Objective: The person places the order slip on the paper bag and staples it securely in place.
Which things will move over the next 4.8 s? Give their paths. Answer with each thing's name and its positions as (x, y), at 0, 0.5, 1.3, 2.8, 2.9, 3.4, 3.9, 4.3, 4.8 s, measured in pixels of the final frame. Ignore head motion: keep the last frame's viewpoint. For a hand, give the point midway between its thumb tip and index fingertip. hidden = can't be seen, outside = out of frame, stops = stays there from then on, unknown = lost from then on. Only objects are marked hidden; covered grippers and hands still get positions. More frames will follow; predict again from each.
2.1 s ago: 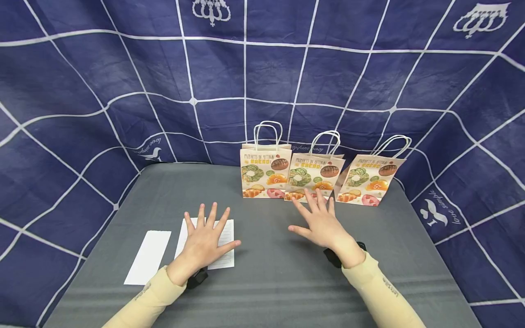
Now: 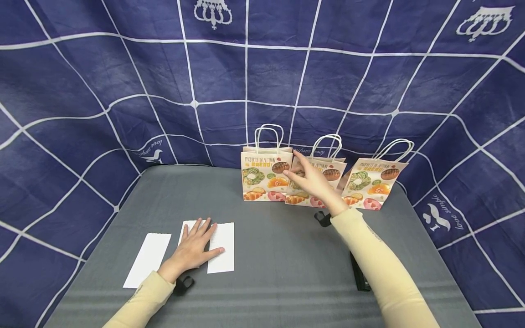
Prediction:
bread-print paper bag: (267, 175) (267, 175) (264, 179) (265, 185) (265, 186) (267, 196) (271, 206) (271, 217) (274, 225)
white order slip: (221, 247) (221, 247) (221, 250) (221, 241) (220, 237) (232, 226) (252, 229) (261, 223) (269, 231)
left hand: (215, 240) (213, 242) (216, 247) (211, 228) (210, 225) (224, 217) (238, 219) (245, 216) (248, 210)
right hand: (286, 160) (285, 158) (285, 163) (288, 170) (288, 172) (296, 181) (299, 192) (301, 203) (306, 214)

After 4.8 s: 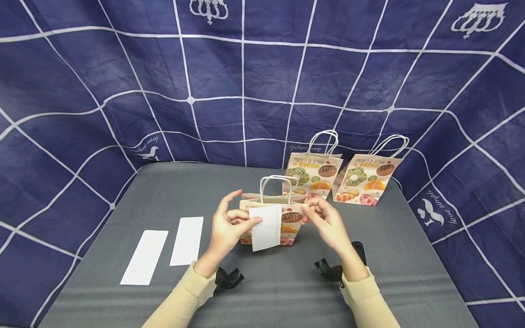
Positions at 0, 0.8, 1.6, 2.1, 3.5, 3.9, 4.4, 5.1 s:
bread-print paper bag: (272, 221) (273, 225) (273, 224) (274, 224) (273, 226) (272, 226) (273, 226) (271, 232)
left hand: (245, 207) (251, 212) (250, 213) (252, 214) (256, 218) stops
right hand: (303, 210) (303, 213) (298, 213) (289, 216) stops

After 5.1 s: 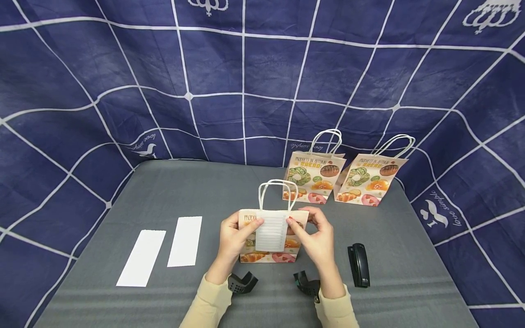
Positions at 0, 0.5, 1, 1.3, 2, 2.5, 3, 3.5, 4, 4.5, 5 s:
black stapler: (358, 264) (358, 264) (358, 264) (358, 264) (358, 264) (358, 264) (358, 263) (359, 262) (357, 261) (351, 257) (339, 252)
right hand: (292, 219) (292, 218) (305, 214) (321, 217) (356, 236) (365, 243) (363, 250) (358, 253) (354, 251) (344, 249) (328, 244)

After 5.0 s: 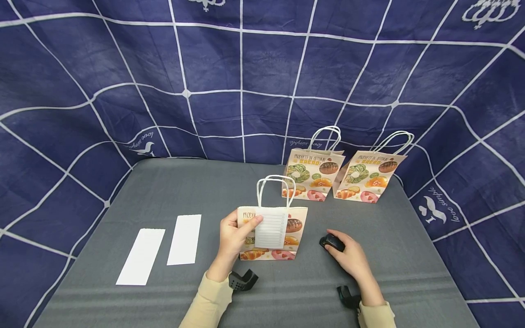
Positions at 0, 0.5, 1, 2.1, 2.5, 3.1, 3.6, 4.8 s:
black stapler: (338, 249) (335, 247) (333, 237) (330, 217) (326, 216) (324, 221) (320, 227) (311, 227)
right hand: (327, 241) (324, 243) (326, 234) (336, 208) (332, 207) (331, 208) (321, 212) (311, 230)

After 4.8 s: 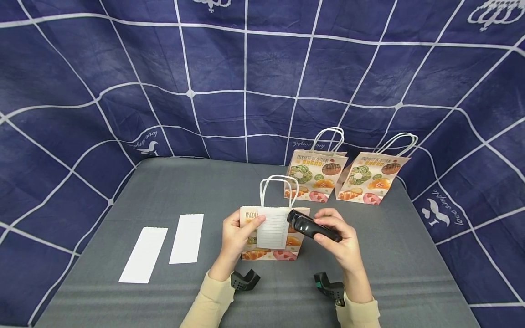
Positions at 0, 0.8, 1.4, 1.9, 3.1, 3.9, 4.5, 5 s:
black stapler: (314, 227) (313, 225) (312, 224) (308, 214) (285, 203) (278, 201) stops
right hand: (313, 231) (318, 232) (319, 230) (315, 219) (284, 201) (281, 188) (275, 192) (274, 190)

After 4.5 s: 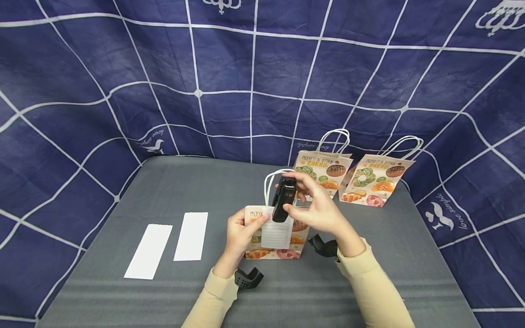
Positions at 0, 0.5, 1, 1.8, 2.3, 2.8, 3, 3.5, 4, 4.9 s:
left hand: (263, 217) (262, 217) (269, 213) (272, 216) stops
right hand: (281, 192) (280, 190) (280, 190) (281, 193) (287, 196) (281, 212) (281, 218) stops

